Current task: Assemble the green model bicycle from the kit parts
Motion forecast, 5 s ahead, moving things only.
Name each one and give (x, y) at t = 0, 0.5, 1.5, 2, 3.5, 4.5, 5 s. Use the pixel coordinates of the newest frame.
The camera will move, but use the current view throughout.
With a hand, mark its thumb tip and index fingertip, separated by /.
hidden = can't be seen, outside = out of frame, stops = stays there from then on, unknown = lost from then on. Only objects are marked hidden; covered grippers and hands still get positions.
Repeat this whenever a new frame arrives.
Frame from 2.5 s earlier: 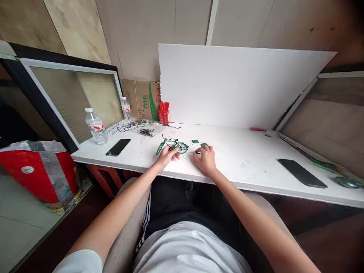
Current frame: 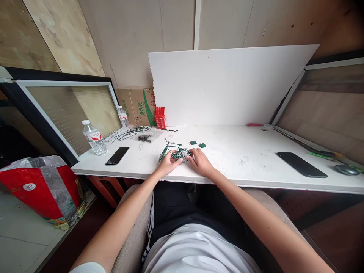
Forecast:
green model bicycle: (175, 153) (175, 154) (177, 154) (176, 154) (176, 152) (175, 145) (178, 149)
left hand: (183, 159)/(179, 154) (182, 159)/(179, 154) (185, 160)/(180, 157) (185, 160)/(180, 157) (182, 157)/(179, 150) (178, 146)/(179, 143) (179, 147)/(181, 145)
right hand: (187, 156)/(189, 157) (187, 156)/(189, 158) (192, 154)/(190, 154) (191, 154)/(190, 154) (189, 154)/(190, 155) (185, 161)/(177, 159) (188, 149)/(185, 154)

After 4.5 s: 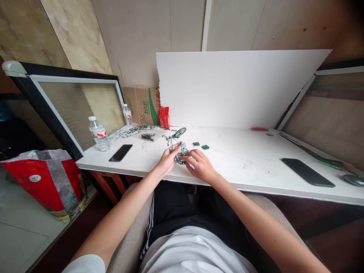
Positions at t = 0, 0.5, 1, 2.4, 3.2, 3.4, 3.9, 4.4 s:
green model bicycle: (179, 146) (182, 149) stops
small black screwdriver: hidden (193, 161) hidden (194, 158) (197, 151) (200, 145) (201, 141) (201, 142)
right hand: (188, 162)/(180, 160) (192, 150)/(188, 154) (188, 157)/(187, 155) (192, 158)/(193, 158) (198, 148)/(199, 150) (201, 143)/(202, 142) (204, 139)/(205, 139) (203, 140)/(204, 139)

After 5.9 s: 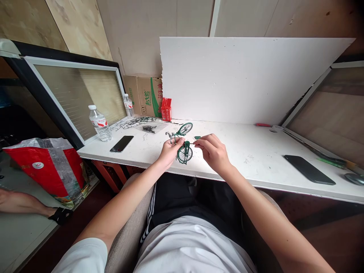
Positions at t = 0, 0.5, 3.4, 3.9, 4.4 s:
green model bicycle: (183, 143) (183, 142) hidden hidden (176, 149)
small black screwdriver: (194, 143) (192, 144) hidden hidden (159, 116)
clear plastic bag of dark parts: (151, 128) (151, 128) (140, 131) (146, 130) (150, 130)
right hand: (199, 144)/(194, 145) (204, 145)/(192, 147) (140, 125)/(147, 130) unknown

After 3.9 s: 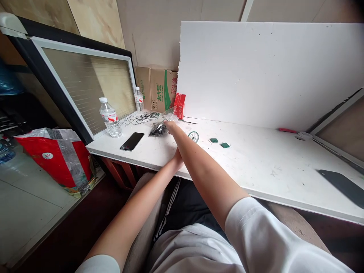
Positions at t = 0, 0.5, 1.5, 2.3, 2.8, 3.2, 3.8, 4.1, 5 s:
green model bicycle: hidden (192, 153) (209, 151) (210, 149) (214, 150) stops
small black screwdriver: hidden (174, 115) (232, 153) (235, 152) (241, 152) (244, 155) stops

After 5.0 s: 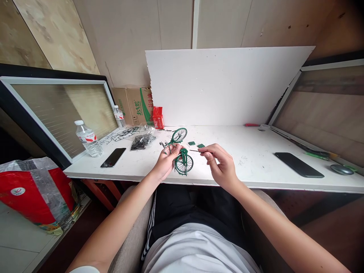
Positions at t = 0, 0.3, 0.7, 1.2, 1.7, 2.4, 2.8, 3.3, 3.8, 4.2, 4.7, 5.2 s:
green model bicycle: (181, 151) (182, 153) (182, 152) (180, 151) (180, 150) (181, 151) (181, 151) (181, 150) (184, 153) (184, 154) (182, 153) (171, 151)
small black screwdriver: (197, 151) (195, 154) (193, 155) (193, 155) (193, 155) (194, 156) (195, 156) (198, 156) (209, 143) (204, 147) (205, 147) (208, 157)
left hand: (181, 146)/(181, 148) (184, 147)/(184, 150) (185, 147)/(186, 150) (184, 147)/(184, 149) (184, 147)/(183, 148) (184, 147)/(184, 150) (185, 148)/(185, 150) (184, 146)/(184, 149) (186, 149)/(185, 150) (186, 149)/(184, 150) (184, 148)/(182, 149) (174, 148)/(173, 146)
right hand: (206, 154)/(199, 152) (200, 159)/(193, 156) (198, 159)/(192, 156) (198, 161)/(191, 155) (197, 163)/(191, 157) (197, 161)/(195, 157) (197, 161)/(196, 158) (203, 159)/(201, 162) (213, 141)/(209, 151) (207, 145)/(205, 155) (206, 147)/(204, 153) (212, 156)/(211, 158)

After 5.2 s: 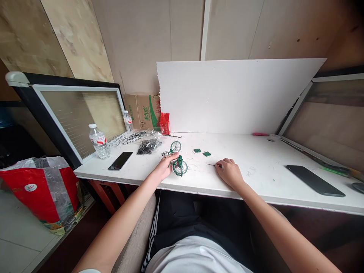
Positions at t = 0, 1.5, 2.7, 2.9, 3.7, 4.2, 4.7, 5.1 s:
green model bicycle: (177, 158) (176, 159) (176, 155) (175, 154) (184, 159) (186, 160) stops
left hand: (181, 154)/(179, 153) (181, 162)/(176, 152) (181, 159)/(177, 151) (178, 157)/(175, 153) (188, 162)/(185, 156) (192, 169)/(187, 155) (193, 170)/(189, 156) (193, 171)/(192, 161)
right hand: (218, 165)/(217, 167) (217, 165)/(217, 167) (218, 165)/(217, 167) (218, 165)/(217, 167) (193, 174)/(193, 171) (195, 170)/(199, 176) (192, 174)/(192, 178) (194, 173)/(194, 172)

